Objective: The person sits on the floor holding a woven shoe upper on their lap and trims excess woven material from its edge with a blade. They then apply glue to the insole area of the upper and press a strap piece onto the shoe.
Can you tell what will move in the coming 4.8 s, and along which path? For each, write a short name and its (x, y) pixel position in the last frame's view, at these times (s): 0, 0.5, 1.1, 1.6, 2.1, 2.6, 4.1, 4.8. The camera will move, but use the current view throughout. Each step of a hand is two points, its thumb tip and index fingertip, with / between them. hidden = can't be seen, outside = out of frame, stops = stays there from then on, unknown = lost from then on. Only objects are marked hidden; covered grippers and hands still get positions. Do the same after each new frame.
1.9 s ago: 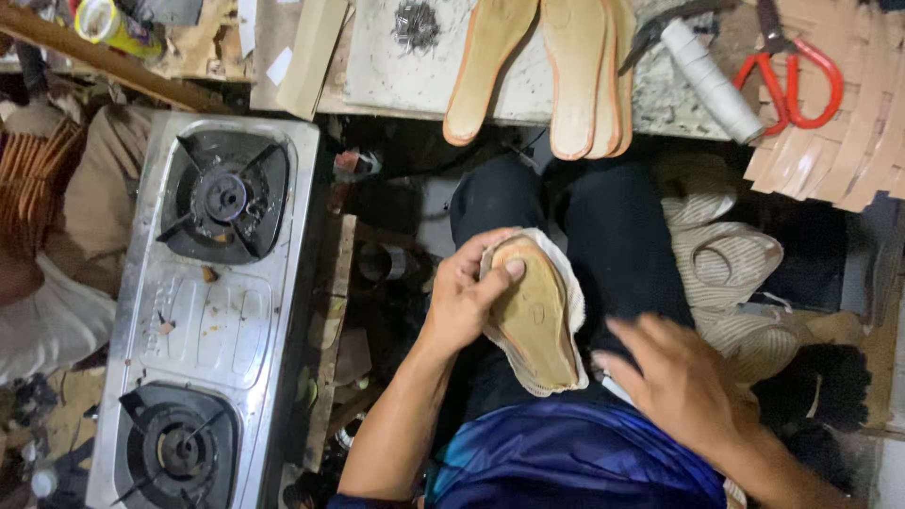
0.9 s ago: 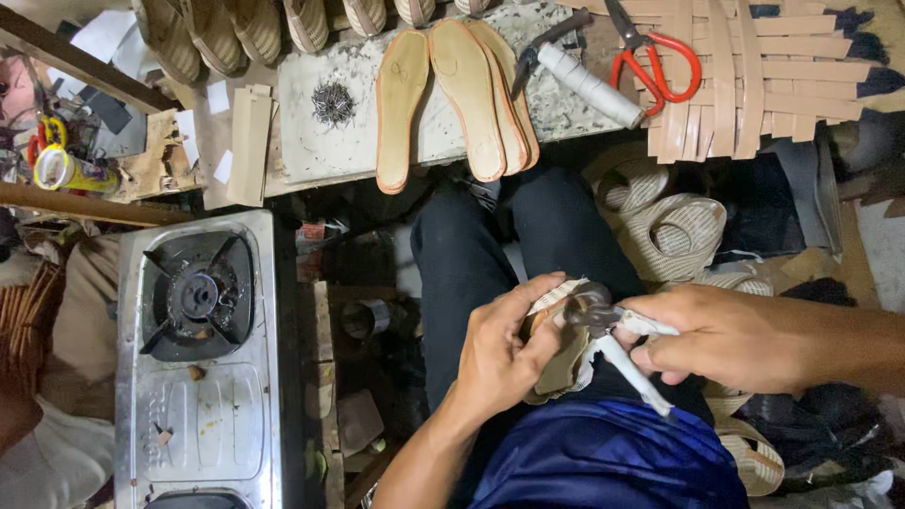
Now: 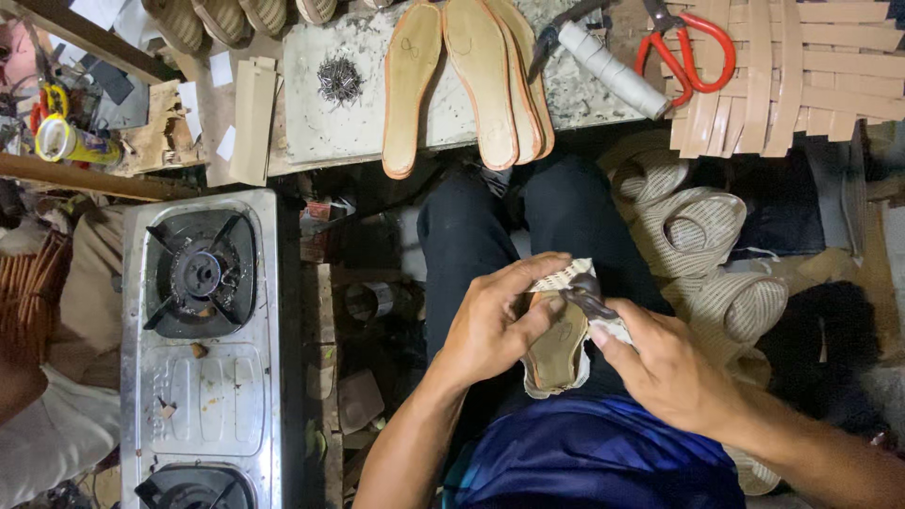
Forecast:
cream woven shoe upper on a wooden last: (559, 329) (550, 336) (544, 330) (529, 323) (512, 296) (512, 289) (554, 361) (569, 381)
metal pincers with white-wrapped handles: (601, 312) (593, 323) (576, 311) (579, 351) (620, 372) stops
left hand: (555, 303)/(566, 260) (546, 283)/(552, 274) (516, 310)/(532, 256) (498, 310)/(508, 255) (429, 307)/(394, 249) (431, 291)/(456, 261) (496, 332)/(495, 334) (509, 382)/(567, 346)
right hand: (591, 332)/(588, 313) (590, 345)/(602, 341) (579, 341)/(596, 332) (582, 364)/(600, 358) (629, 293)/(590, 290) (574, 330)/(595, 295) (609, 326)/(604, 318) (614, 321)/(585, 315)

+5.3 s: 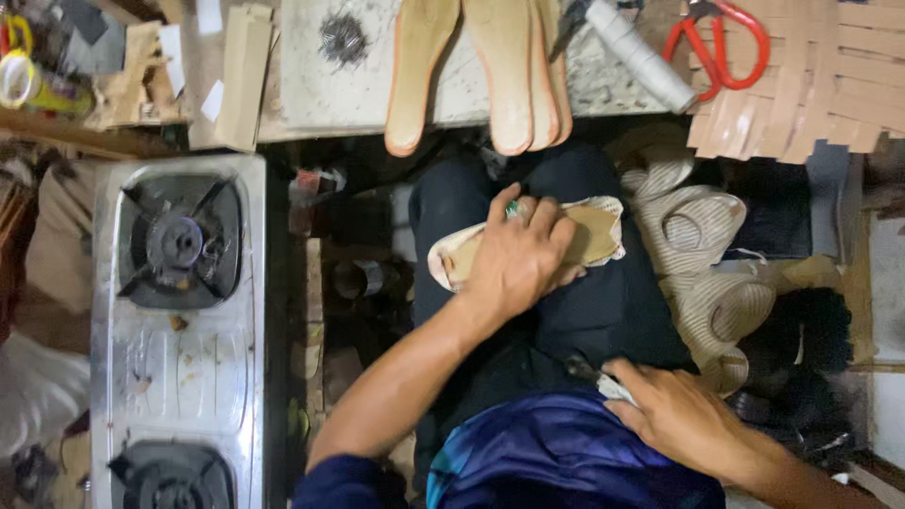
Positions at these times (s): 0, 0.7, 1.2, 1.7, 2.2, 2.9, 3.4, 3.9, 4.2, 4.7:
cream woven shoe upper on a wooden last: (526, 243) (522, 263) (518, 242) (527, 259) (526, 256) (525, 265) (532, 261) (533, 261) (516, 260) (518, 222)
metal pincers with white-wrapped handles: (602, 380) (613, 257) (593, 237) (631, 268) (617, 253) (644, 256) (651, 265) (636, 269) (669, 276) (533, 307)
left hand: (575, 270)/(564, 226) (573, 274)/(561, 253) (569, 255)/(560, 227) (570, 274)/(569, 254) (574, 270)/(567, 250) (563, 284)/(569, 269) (577, 281)/(572, 263) (580, 278)/(586, 255) (613, 258)/(604, 234) (460, 277)/(443, 250)
right hand: (607, 413)/(606, 374) (616, 269)/(612, 271) (599, 257)/(609, 251) (619, 283)/(623, 286) (604, 270)/(611, 275) (640, 279)/(634, 269) (616, 269)/(617, 277) (623, 277)/(628, 297) (652, 280)/(634, 276) (533, 320)/(522, 325)

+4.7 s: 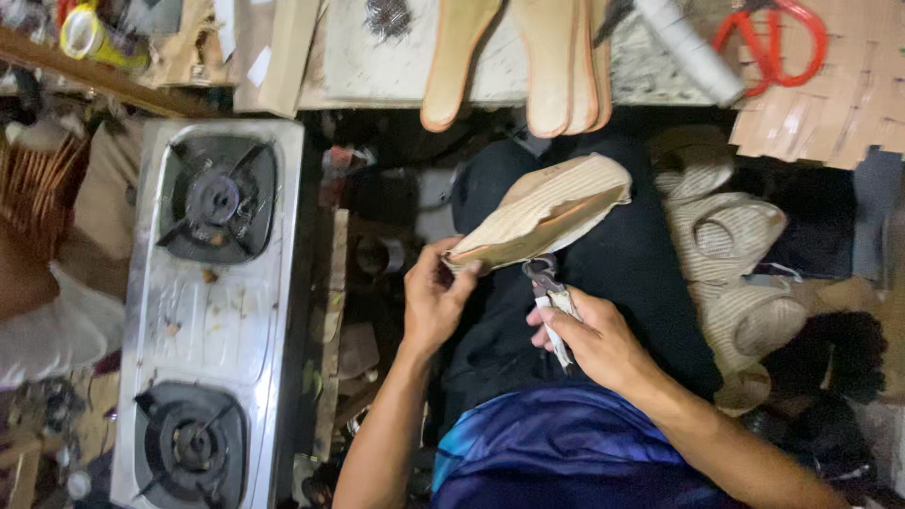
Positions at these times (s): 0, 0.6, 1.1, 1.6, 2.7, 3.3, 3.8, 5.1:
cream woven shoe upper on a wooden last: (544, 212) (553, 218) (556, 227) (548, 210) (545, 206) (546, 200) (546, 201) (594, 319)
metal pincers with white-wrapped handles: (552, 298) (545, 317) (540, 314) (535, 286) (547, 279) (547, 263) (592, 303) (661, 320)
left hand: (480, 262)/(466, 233) (497, 299)/(493, 272) (498, 298)/(491, 271) (490, 278)/(487, 253) (493, 270)/(496, 241) (480, 258)/(488, 224) (483, 257)/(491, 219) (595, 302)/(613, 258)
right hand: (550, 313)/(538, 317) (542, 331)/(530, 311) (533, 326)/(534, 296) (535, 299)/(540, 290) (553, 298)/(554, 278) (537, 276)/(548, 269) (549, 289)/(556, 279) (665, 343)/(638, 339)

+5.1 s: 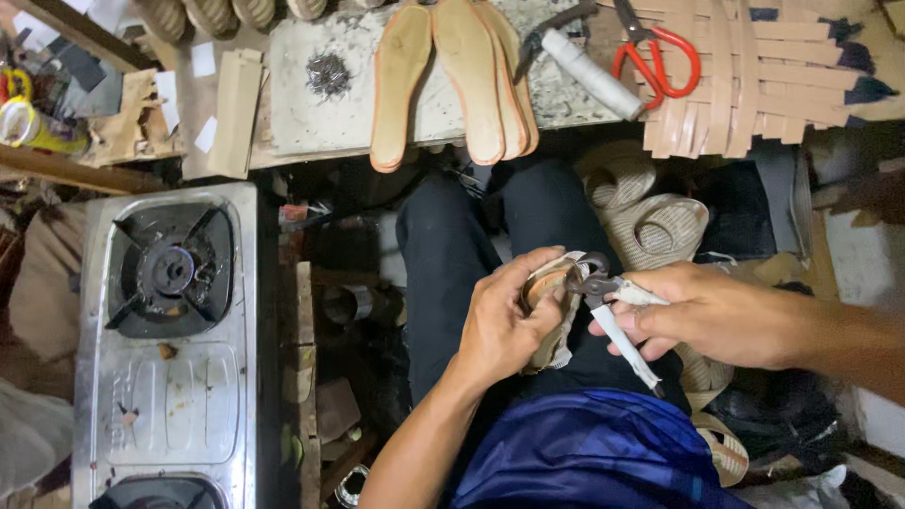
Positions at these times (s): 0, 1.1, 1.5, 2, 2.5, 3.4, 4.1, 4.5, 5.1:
cream woven shoe upper on a wooden last: (554, 311) (540, 307) (524, 304) (521, 295) (520, 294) (524, 286) (559, 290) (548, 285) (555, 282)
metal pincers with white-wrapped handles: (612, 303) (600, 286) (573, 287) (554, 273) (558, 274) (553, 257) (593, 249) (574, 250) (607, 252)
left hand: (551, 296)/(559, 253) (544, 276)/(561, 243) (525, 251)/(531, 240) (519, 274)/(519, 225) (509, 276)/(518, 226) (535, 271)/(520, 219) (583, 265)/(554, 216) (564, 266)/(532, 210) (569, 245)/(553, 201)
right hand: (619, 321)/(597, 325) (605, 310)/(616, 308) (572, 305)/(594, 319) (552, 287)/(568, 287) (564, 301)/(576, 298) (559, 279)/(567, 294) (643, 277)/(608, 230) (603, 271)/(579, 227) (606, 270)/(590, 238)

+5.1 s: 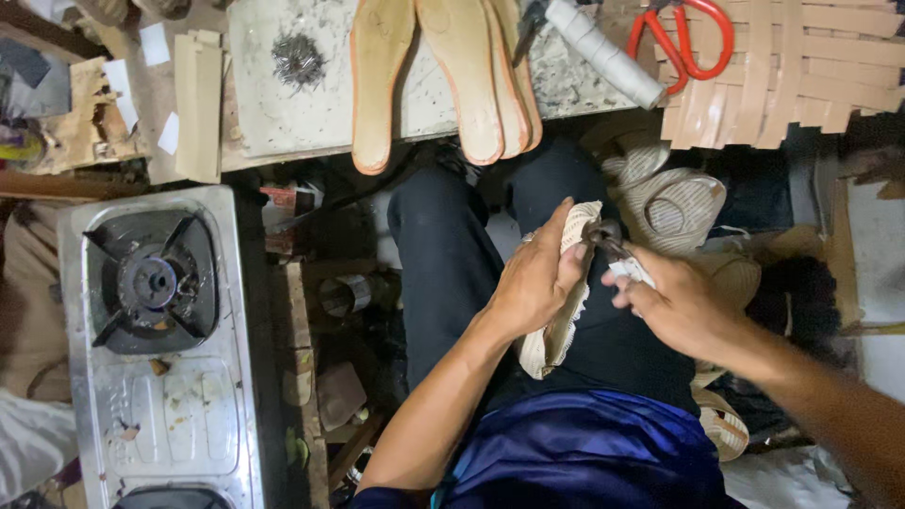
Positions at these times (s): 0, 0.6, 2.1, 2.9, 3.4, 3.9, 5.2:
metal pincers with white-wrapped handles: (619, 259) (605, 261) (606, 259) (619, 272) (605, 257) (618, 265) (631, 273)
left hand: (577, 252)/(561, 200) (571, 239)/(571, 199) (581, 272)/(561, 200) (576, 249)/(569, 203) (577, 242)/(577, 199) (581, 245)/(575, 202) (582, 250)/(580, 217)
right hand: (617, 279)/(600, 241) (612, 292)/(608, 232) (650, 279)/(615, 232) (630, 298)/(616, 242) (627, 289)/(616, 234) (637, 298)/(623, 239) (631, 297)/(627, 249)

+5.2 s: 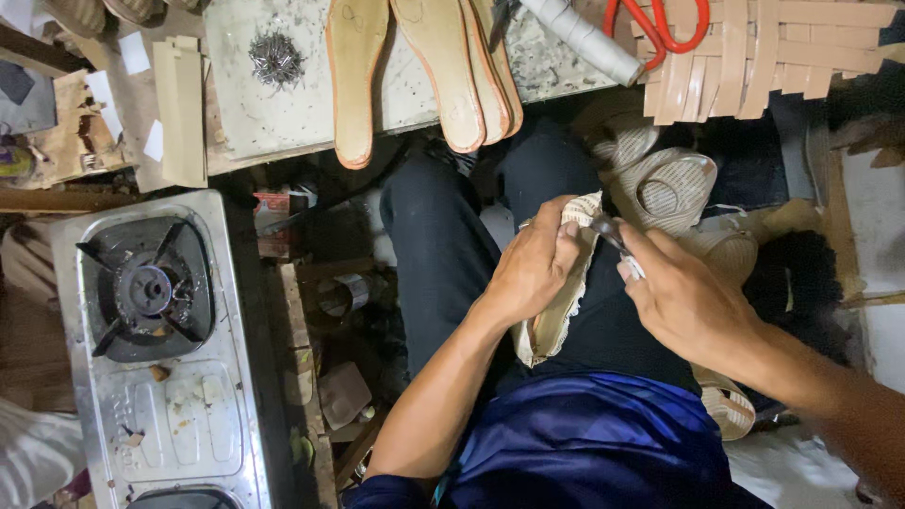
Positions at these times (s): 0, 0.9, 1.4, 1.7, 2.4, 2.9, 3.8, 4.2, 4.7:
cream woven shoe upper on a wooden last: (561, 283) (553, 290) (543, 280) (537, 282) (542, 282) (548, 292) (586, 304) (558, 295) (466, 234)
metal pincers with white-wrapped handles: (622, 250) (600, 269) (631, 268) (601, 267) (581, 275) (625, 278) (657, 291) (612, 287) (503, 220)
left hand: (572, 231)/(569, 198) (565, 233)/(565, 212) (523, 201)/(565, 204) (517, 206)/(558, 207) (516, 212)/(553, 225) (527, 239)/(563, 226) (573, 277)/(592, 247) (535, 269)/(557, 231) (423, 223)/(436, 177)
right hand: (623, 275)/(617, 226) (607, 299)/(603, 250) (627, 298)/(623, 270) (607, 296)/(616, 285) (583, 297)/(602, 296) (623, 301)/(618, 306) (665, 326)/(634, 264) (610, 304)/(604, 255) (544, 235)/(500, 181)

